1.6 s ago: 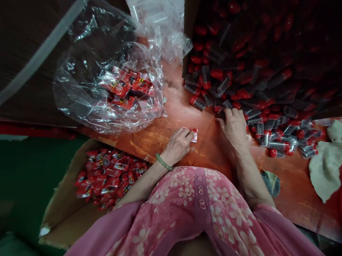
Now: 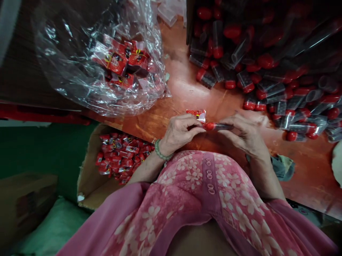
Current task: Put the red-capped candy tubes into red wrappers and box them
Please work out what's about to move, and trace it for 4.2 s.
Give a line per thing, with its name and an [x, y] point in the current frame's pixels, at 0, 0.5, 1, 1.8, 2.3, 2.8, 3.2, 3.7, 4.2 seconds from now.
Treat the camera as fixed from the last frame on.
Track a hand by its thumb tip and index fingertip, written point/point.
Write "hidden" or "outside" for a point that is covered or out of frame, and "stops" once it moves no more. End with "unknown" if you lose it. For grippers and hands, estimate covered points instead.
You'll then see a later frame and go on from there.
red-capped candy tube: [219, 127] [212, 131] [208, 134] [209, 131] [210, 137] [209, 138] [212, 125] [199, 118] [196, 112]
red printed wrapper: [198, 127] [199, 131] [197, 134] [197, 137] [200, 138] [199, 138] [197, 122] [188, 109] [192, 107]
left hand: [206, 130]/[202, 129] [204, 132]/[202, 132] [205, 136]/[204, 135] [210, 132]/[205, 137] [209, 145]/[203, 146] [208, 143]/[204, 144] [196, 126]/[196, 113] [195, 110]/[198, 109] [203, 111]/[207, 114]
right hand: [219, 131]/[216, 127] [215, 135]/[208, 130] [208, 136]/[201, 134] [208, 134]/[205, 129] [209, 143]/[212, 137] [208, 143]/[209, 138] [215, 128]/[218, 122] [203, 125]/[205, 118] [194, 124]/[204, 117]

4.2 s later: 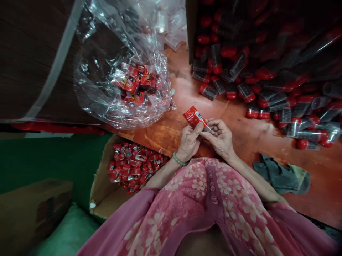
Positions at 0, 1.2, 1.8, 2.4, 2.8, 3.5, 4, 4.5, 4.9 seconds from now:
red-capped candy tube: hidden hidden hidden hidden [246, 81] [238, 112] [234, 121] [245, 110] [238, 116]
red printed wrapper: hidden [200, 126] [200, 126] [200, 124] [200, 123] [201, 123] [217, 126] [218, 130] [231, 136]
right hand: [198, 134]/[207, 128] [204, 136]/[202, 122] [204, 135]/[202, 128] [224, 74]/[246, 54] [243, 86]/[248, 79] [237, 116]/[239, 109] [229, 125]/[236, 118] [249, 112]/[249, 97] [244, 115]/[243, 105]

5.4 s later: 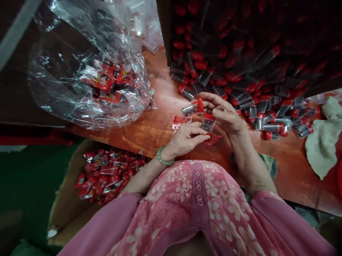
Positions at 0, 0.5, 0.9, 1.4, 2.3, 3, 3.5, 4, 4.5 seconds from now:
red-capped candy tube: [208, 122] [207, 117] [206, 117] [209, 121] [216, 127] [216, 123] [209, 126] [208, 126] [206, 126]
red printed wrapper: [212, 139] [208, 135] [205, 135] [198, 130] [212, 132] [194, 132] stops
left hand: [210, 136]/[212, 138] [207, 131]/[209, 134] [206, 132]/[209, 135] [202, 133]/[204, 136] [208, 129]/[221, 122] [197, 133]/[194, 133] stops
right hand: [213, 111]/[201, 97] [214, 113]/[211, 109] [202, 124]/[207, 108] [206, 122]/[212, 116] [209, 126]/[211, 120] [216, 125]/[218, 110] [210, 131]/[211, 118] [208, 125]/[208, 118] [207, 132]/[207, 121]

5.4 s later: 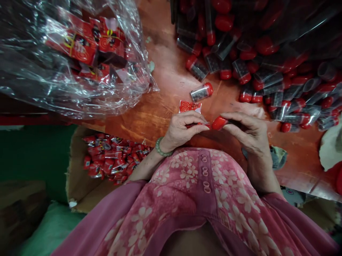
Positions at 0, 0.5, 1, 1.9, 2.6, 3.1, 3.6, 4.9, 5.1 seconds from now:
red-capped candy tube: [221, 124] [219, 126] [212, 128] [218, 119] [218, 122] [213, 130] [211, 133] [216, 119] [214, 117]
red printed wrapper: [203, 126] [201, 123] [200, 120] [203, 125] [201, 125] [197, 129] [196, 136] [202, 113] [200, 111]
left hand: [210, 129]/[207, 127] [203, 116]/[199, 126] [205, 126]/[195, 134] [203, 125]/[196, 126] [206, 130]/[197, 128] [205, 133]/[197, 131] [205, 136]/[203, 137] [209, 118]/[205, 121] [210, 114]/[205, 116]
right hand: [221, 127]/[217, 117] [220, 127]/[217, 116] [213, 129]/[208, 120] [218, 125]/[212, 120] [219, 129]/[214, 123] [216, 134]/[204, 131] [208, 138]/[200, 132] [208, 124]/[208, 112] [205, 124]/[207, 109]

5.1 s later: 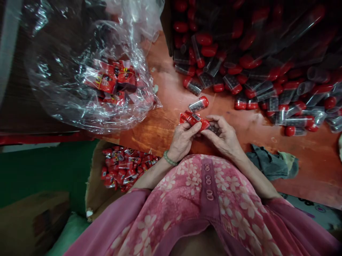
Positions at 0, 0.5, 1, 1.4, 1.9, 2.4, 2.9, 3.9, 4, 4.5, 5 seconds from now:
red-capped candy tube: [210, 126] [208, 125] [209, 128] [211, 134] [213, 139] [211, 130] [205, 132] [207, 135] [208, 135] [206, 132] [206, 129]
red printed wrapper: [196, 121] [194, 118] [194, 118] [196, 124] [201, 130] [205, 122] [198, 124] [200, 126] [202, 126] [196, 123] [201, 124]
left hand: [203, 123]/[202, 125] [203, 120]/[201, 122] [203, 120]/[201, 123] [206, 128]/[203, 128] [213, 134]/[206, 133] [213, 133]/[212, 135] [207, 135]/[206, 135] [208, 135]/[206, 133] [211, 136]/[208, 134] [208, 130]/[204, 131] [208, 130]/[208, 131]
right hand: [202, 132]/[204, 119] [200, 131]/[203, 121] [204, 134]/[203, 122] [205, 139]/[204, 128] [207, 145]/[208, 129] [213, 139]/[213, 129] [205, 141]/[207, 130] [207, 147]/[206, 128] [209, 147]/[207, 127] [206, 142]/[205, 126] [208, 137]/[207, 122]

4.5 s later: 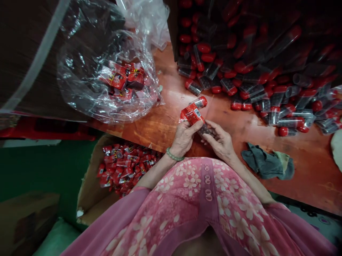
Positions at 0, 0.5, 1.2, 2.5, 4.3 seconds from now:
red-capped candy tube: [198, 103] [198, 103] [198, 103] [197, 105] [221, 125]
red printed wrapper: [183, 117] [183, 117] [183, 117] [183, 117] [190, 116]
left hand: [205, 121]/[201, 126] [204, 120]/[205, 125] [201, 118]/[206, 121] [130, 145]/[119, 129] [190, 122]/[191, 125]
right hand: [203, 135]/[203, 122] [205, 129]/[205, 119] [202, 132]/[205, 125] [202, 110]/[192, 104] [217, 127]/[221, 120]

